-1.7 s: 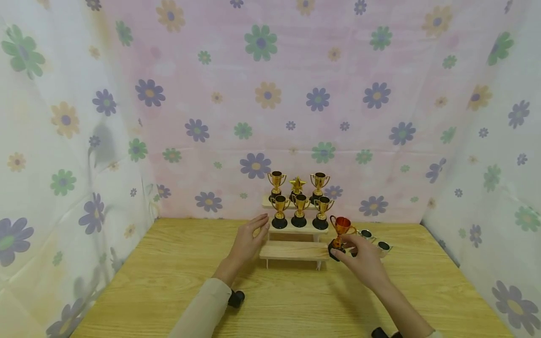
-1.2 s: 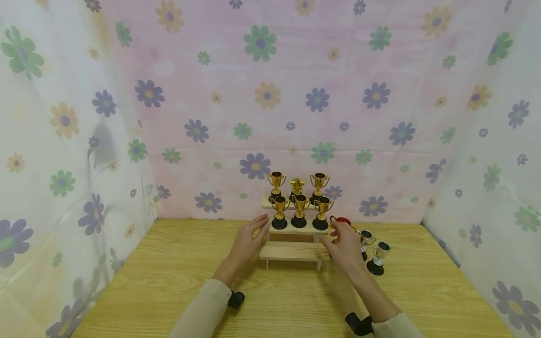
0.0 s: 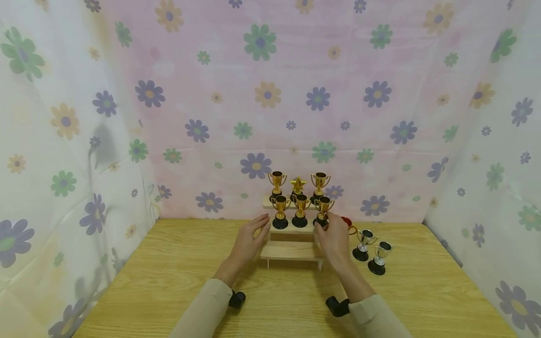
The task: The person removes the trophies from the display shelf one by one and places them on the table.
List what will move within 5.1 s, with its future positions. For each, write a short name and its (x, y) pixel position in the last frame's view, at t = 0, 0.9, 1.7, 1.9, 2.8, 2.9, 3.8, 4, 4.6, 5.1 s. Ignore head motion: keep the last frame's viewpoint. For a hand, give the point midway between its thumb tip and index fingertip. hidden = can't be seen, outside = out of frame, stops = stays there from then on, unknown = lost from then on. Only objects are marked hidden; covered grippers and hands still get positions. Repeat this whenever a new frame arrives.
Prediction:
small gold cup trophy: (323, 213) (323, 212) (322, 213) (323, 213) (332, 225) (334, 227) (350, 241) (353, 243) (357, 252) (356, 255)
right hand: (313, 221) (313, 217) (312, 219) (312, 220) (322, 232) (324, 234) (341, 248) (344, 251) (347, 259) (347, 262)

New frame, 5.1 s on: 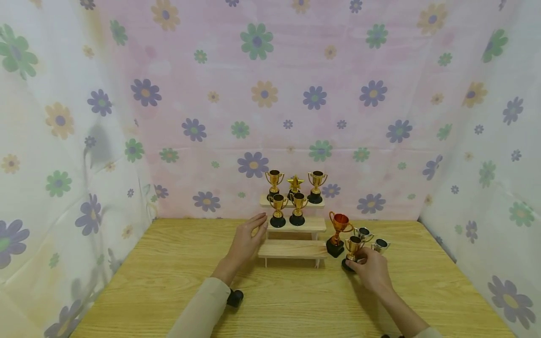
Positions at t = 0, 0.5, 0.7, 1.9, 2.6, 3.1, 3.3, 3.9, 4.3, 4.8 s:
right hand: (344, 259) (345, 261) (345, 262) (347, 267) (314, 251) (300, 234) (298, 228) (295, 221) (292, 215) (290, 214)

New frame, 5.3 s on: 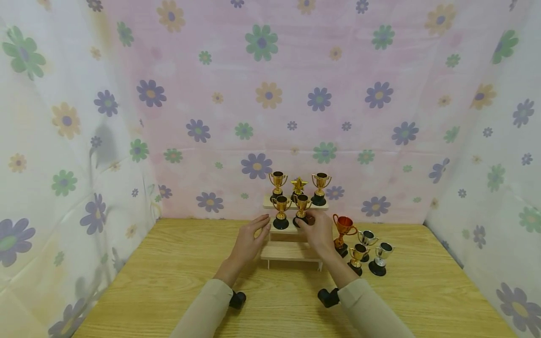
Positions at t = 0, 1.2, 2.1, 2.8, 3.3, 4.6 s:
small gold cup trophy: (302, 211) (305, 213) (303, 227) (298, 236) (293, 242) (274, 258)
right hand: (293, 216) (297, 218) (294, 234) (289, 243) (284, 249) (268, 267)

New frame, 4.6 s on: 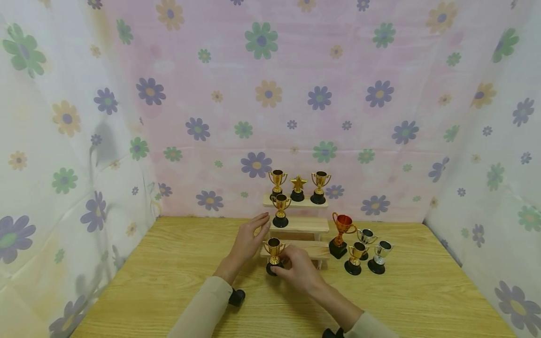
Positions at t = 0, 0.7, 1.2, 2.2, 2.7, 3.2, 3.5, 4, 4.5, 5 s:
small gold cup trophy: (274, 256) (265, 269) (264, 273) stops
right hand: (267, 265) (259, 276) (257, 280) (270, 275) (285, 263) (294, 241) (291, 227) (283, 219) (273, 217) (271, 216)

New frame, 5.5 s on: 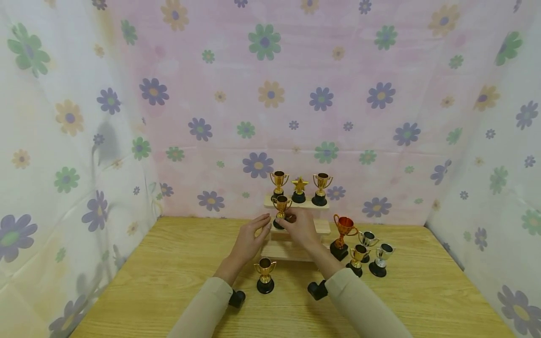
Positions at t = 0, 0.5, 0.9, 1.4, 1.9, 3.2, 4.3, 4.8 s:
small gold cup trophy: (281, 212) (282, 212) (283, 213) (286, 217) (289, 223) (293, 252) (278, 285) (275, 290)
right hand: (272, 218) (272, 218) (273, 218) (277, 223) (280, 229) (285, 260) (271, 293) (266, 298)

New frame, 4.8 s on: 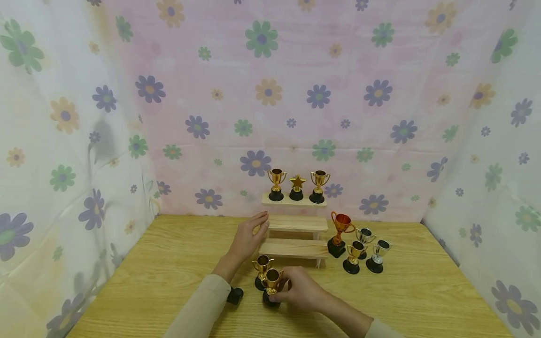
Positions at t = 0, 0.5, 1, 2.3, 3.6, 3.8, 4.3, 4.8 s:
right hand: (264, 295) (262, 299) (262, 301) (272, 287) (308, 242) (312, 237) (316, 231) (321, 214)

